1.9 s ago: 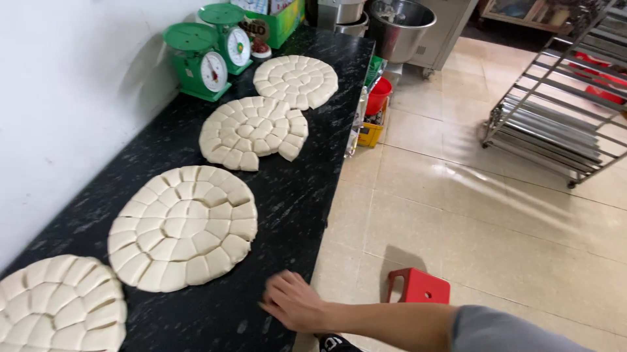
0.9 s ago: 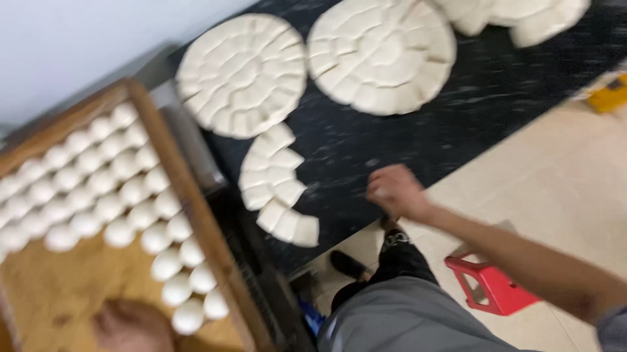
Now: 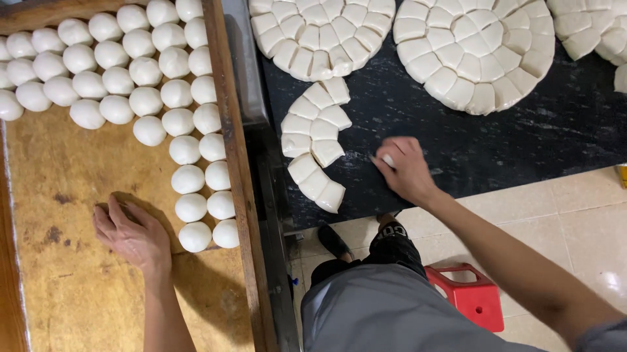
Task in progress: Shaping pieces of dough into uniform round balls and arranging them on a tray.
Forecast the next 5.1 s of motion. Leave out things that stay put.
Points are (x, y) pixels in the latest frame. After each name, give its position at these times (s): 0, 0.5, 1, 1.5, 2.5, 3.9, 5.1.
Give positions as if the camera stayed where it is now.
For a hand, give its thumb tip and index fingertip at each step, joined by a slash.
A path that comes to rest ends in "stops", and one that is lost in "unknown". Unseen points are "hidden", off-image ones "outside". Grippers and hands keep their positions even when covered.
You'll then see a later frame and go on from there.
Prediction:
white dough piece: (390, 160) (390, 158) (399, 140) (126, 135) (121, 143) stops
white dough piece: (335, 117) (335, 117) (335, 117) (331, 116) (324, 113) (374, 133) (400, 134)
left hand: (130, 206)/(112, 197) (128, 207)/(107, 198) (120, 209)/(100, 201) (117, 214)/(91, 208) (122, 211)/(106, 203) (128, 213)/(111, 205) (128, 209)/(107, 201)
right hand: (374, 160)/(383, 155) (374, 158)/(382, 155) (380, 150)/(392, 124) (126, 154)/(85, 126) (306, 122)/(321, 117) (353, 137)/(368, 132) (378, 131)/(388, 126)

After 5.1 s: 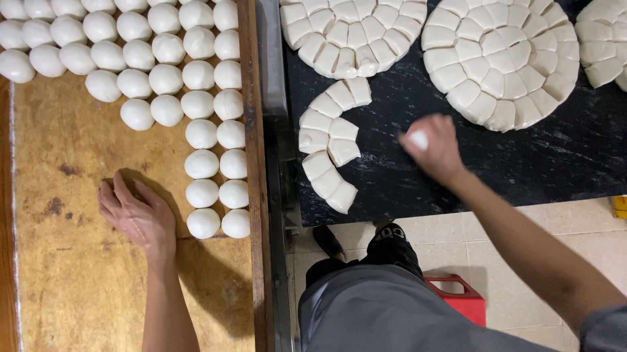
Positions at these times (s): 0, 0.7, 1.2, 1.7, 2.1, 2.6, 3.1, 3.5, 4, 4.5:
white dough piece: (418, 140) (406, 116) (256, 82) (65, 87) (76, 93) stops
white dough piece: (360, 91) (360, 91) (360, 91) (360, 91) (360, 91) (359, 88) (412, 143) (393, 173) (396, 167) (394, 166)
left hand: (138, 185)/(118, 175) (133, 184)/(116, 177) (131, 189)/(105, 182) (133, 186)/(101, 177) (127, 192)/(102, 184) (145, 188)/(125, 179) stops
right hand: (399, 134)/(410, 131) (390, 112)/(403, 107) (253, 107)/(242, 71) (75, 103)/(27, 61) (273, 26)/(272, 11) (345, 92)/(357, 93) (410, 135)/(417, 127) (383, 166)/(392, 161) (384, 160)/(392, 157) (380, 161)/(388, 157)

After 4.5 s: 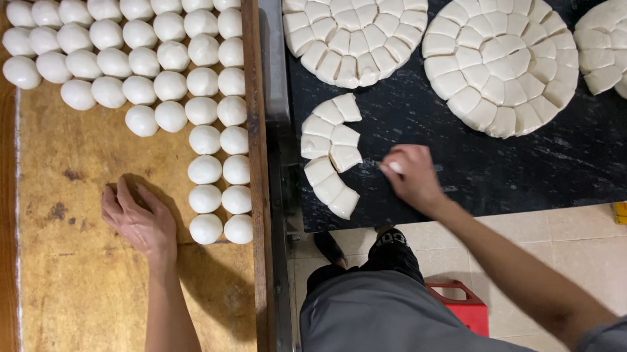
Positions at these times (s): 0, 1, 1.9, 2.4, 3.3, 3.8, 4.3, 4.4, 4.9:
white dough piece: (396, 167) (411, 141) (100, 97) (54, 101) stops
white dough piece: (347, 107) (347, 107) hidden hidden (364, 95) (414, 105) (418, 114) (397, 118) (393, 122)
left hand: (143, 189)/(123, 180) (143, 189)/(123, 180) (132, 192)/(107, 186) (144, 186)/(116, 178) (145, 191)/(128, 183) (146, 190)/(129, 180) (149, 189)/(133, 183) (148, 189)/(131, 182) (149, 188)/(131, 178)
right hand: (382, 163)/(389, 159) (390, 138)/(398, 134) (103, 119)/(67, 82) (60, 85)/(19, 45) (355, 102)/(377, 78) (396, 102)/(409, 100) (396, 117)/(408, 114) (379, 123)/(394, 120) (374, 126)/(389, 124)

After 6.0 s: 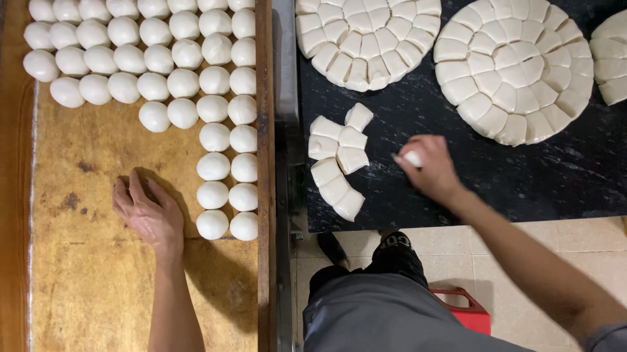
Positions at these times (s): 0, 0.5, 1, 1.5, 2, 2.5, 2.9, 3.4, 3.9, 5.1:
white dough piece: (412, 159) (414, 141) (96, 95) (43, 97) stops
white dough piece: (359, 116) (359, 116) (359, 116) (359, 116) (359, 116) (438, 88) (404, 122) (415, 123) (410, 121) (422, 154)
left hand: (152, 182)/(134, 172) (144, 188)/(126, 179) (146, 183)/(121, 175) (150, 182)/(122, 171) (151, 185)/(135, 175) (150, 180)/(133, 169) (151, 181)/(145, 173) (151, 193)/(141, 182) (154, 189)/(141, 177) (156, 186)/(139, 175)
right hand: (396, 155)/(406, 150) (398, 148)/(414, 123) (95, 117)/(58, 80) (46, 75)/(43, 52) (361, 104)/(369, 112) (423, 89)/(438, 77) (386, 122)/(404, 120) (395, 121)/(412, 121) (394, 121)/(409, 120) (406, 147)/(416, 144)

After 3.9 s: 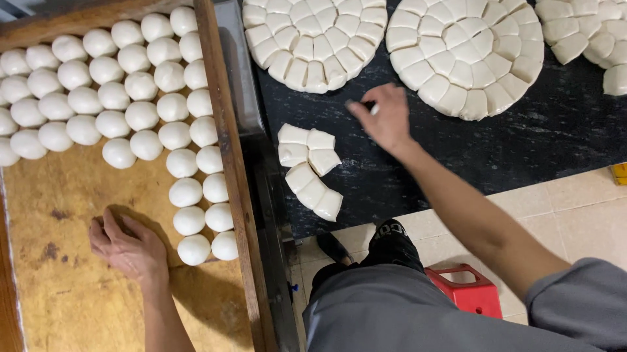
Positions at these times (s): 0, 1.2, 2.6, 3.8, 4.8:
white dough piece: (374, 110) (391, 140) (150, 171) stops
white dough piece: (321, 140) (321, 140) (321, 140) (351, 127) (383, 161)
white dough piece: (324, 161) (324, 161) (324, 161) (331, 122) (341, 126)
left hand: (126, 222)/(110, 212) (127, 219)/(108, 211) (114, 222)/(94, 216) (124, 220)/(106, 212) (124, 222)/(110, 210)
right hand: (356, 112)/(371, 109) (373, 136)/(382, 131) (253, 110)/(258, 103) (346, 134)/(352, 116) (371, 153)/(381, 153)

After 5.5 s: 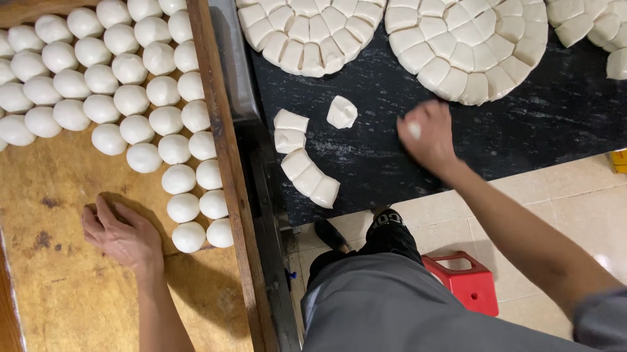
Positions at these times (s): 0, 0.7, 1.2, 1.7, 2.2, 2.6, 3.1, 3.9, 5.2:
white dough piece: (413, 130) (386, 132) (385, 145) (401, 131) (144, 138) (81, 138) stops
white dough piece: (342, 112) (342, 112) (342, 112) (342, 112) (342, 112) (342, 112) (342, 112) (358, 127) (388, 101)
left hand: (118, 207)/(100, 196) (118, 205)/(104, 196) (116, 203)/(100, 194) (113, 202)/(96, 195) (110, 208)/(86, 201) (114, 203)/(86, 196) (112, 197)/(95, 190) (124, 211)/(110, 200) (125, 207)/(109, 199)
right hand: (396, 125)/(406, 123) (372, 130)/(383, 129) (372, 141)/(382, 138) (385, 141)/(398, 119) (150, 161)/(121, 127) (85, 142)/(44, 107) (328, 81)/(329, 74) (341, 132)/(355, 125) (365, 105)/(377, 101)

